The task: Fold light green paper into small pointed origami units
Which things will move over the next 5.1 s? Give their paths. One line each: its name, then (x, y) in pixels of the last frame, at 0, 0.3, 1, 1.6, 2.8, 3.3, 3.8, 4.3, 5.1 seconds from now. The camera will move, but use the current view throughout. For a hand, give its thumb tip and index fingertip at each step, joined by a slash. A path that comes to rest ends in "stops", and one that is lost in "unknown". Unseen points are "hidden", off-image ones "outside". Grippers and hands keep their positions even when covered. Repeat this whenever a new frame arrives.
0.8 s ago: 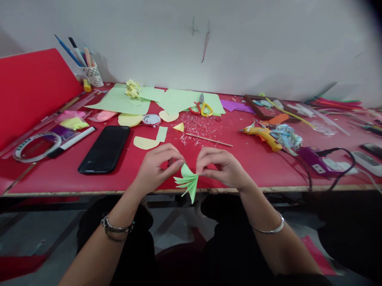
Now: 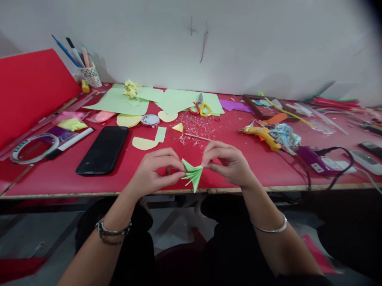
light green folded paper origami piece: (193, 175) (192, 176) (186, 157) (184, 159) (186, 151) (185, 152) (185, 151) (186, 153) (185, 150)
left hand: (184, 172)/(184, 173) (183, 167)/(181, 170) (179, 158)/(184, 152) (189, 168)/(191, 151) (88, 162)/(81, 150) (95, 160)/(83, 148) (139, 150)/(132, 130) (194, 155)/(195, 144) (190, 158)/(190, 141)
right hand: (203, 164)/(202, 168) (201, 167)/(201, 171) (199, 155)/(194, 157) (196, 156)/(194, 158) (199, 151)/(197, 151) (199, 150)/(197, 150) (197, 150)/(195, 150) (195, 152)/(193, 152) (194, 147)/(194, 148)

